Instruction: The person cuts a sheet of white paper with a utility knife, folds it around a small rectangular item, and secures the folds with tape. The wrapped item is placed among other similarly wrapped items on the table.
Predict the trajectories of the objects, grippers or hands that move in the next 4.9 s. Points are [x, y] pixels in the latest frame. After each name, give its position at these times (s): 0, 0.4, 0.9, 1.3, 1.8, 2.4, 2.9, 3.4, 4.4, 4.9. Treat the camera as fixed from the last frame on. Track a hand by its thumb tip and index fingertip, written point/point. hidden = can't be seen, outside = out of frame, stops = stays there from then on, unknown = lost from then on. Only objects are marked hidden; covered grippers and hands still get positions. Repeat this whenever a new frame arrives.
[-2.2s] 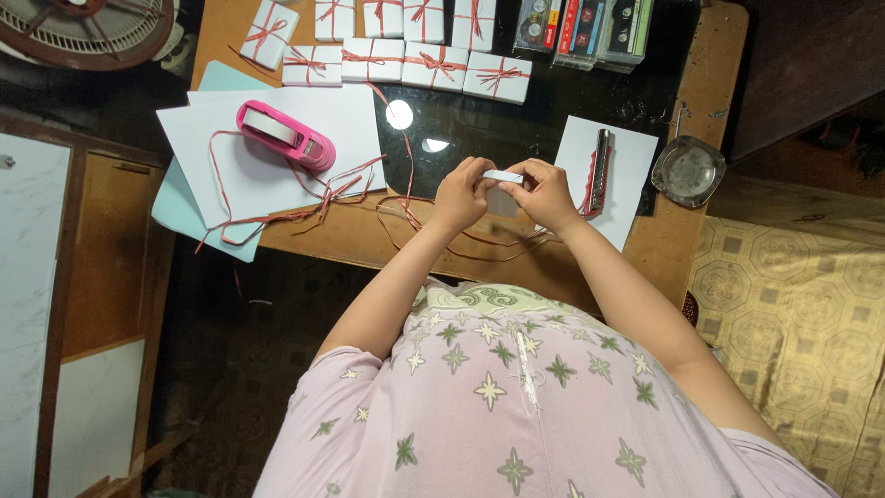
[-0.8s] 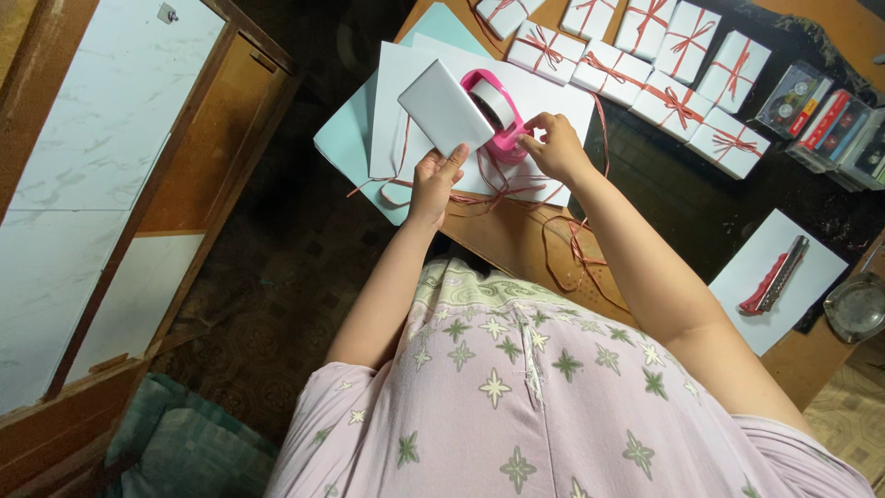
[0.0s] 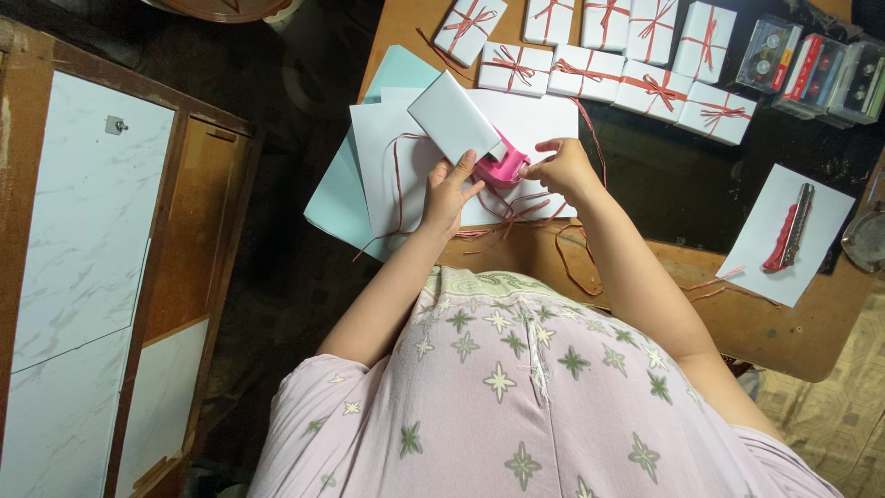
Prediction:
white paper-wrapped box: [454, 119] [459, 117] [460, 114] [459, 112] [546, 146] [614, 192] [621, 218] [626, 218] [639, 162] [638, 155]
small piece of clear tape: hidden [533, 165] [532, 164] [552, 146] [590, 113] [656, 131] [654, 156] [659, 152] hidden hidden
left hand: [469, 155]/[474, 151] [473, 153]/[477, 147] [472, 149]/[475, 144] [472, 146]/[476, 143] [528, 170]/[536, 173] [609, 191]/[613, 160] [618, 210]/[632, 194] [618, 208]/[618, 195] [631, 168]/[630, 147] [637, 176]/[641, 151]
right hand: [523, 173]/[533, 152] [533, 175]/[531, 160] [527, 172]/[530, 153] [538, 170]/[541, 138] [563, 182]/[565, 156] [622, 201]/[632, 182] [646, 192]/[642, 179] [636, 211]/[642, 194] [660, 166]/[673, 150] [652, 159]/[664, 148]

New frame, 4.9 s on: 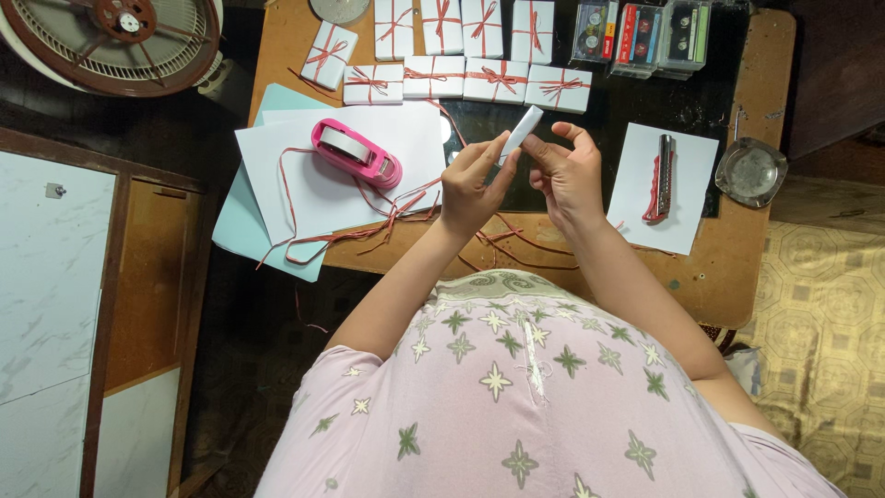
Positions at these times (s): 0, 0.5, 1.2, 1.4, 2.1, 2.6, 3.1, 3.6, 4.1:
white paper-wrapped box: [520, 137] [523, 155] [523, 153] [532, 164] [528, 174] stops
long red string: [487, 237] [487, 237] [487, 237] [487, 237] [472, 163] [479, 157] [523, 151] [539, 145] [532, 168]
left hand: [514, 155]/[508, 131] [500, 144]/[501, 133] [503, 139]/[500, 130] [504, 150]/[508, 135] [484, 165]/[473, 149] [480, 143]/[487, 129] [493, 112]/[516, 107] [474, 122]/[482, 132] [492, 165]/[483, 166]
right hand: [532, 138]/[552, 127] [528, 160]/[565, 118] [563, 143]/[535, 148] [559, 160]/[531, 169] [548, 176]/[560, 154] [545, 171]/[560, 136] [542, 123]/[528, 113] [584, 152]/[583, 156] [569, 175]/[574, 181]

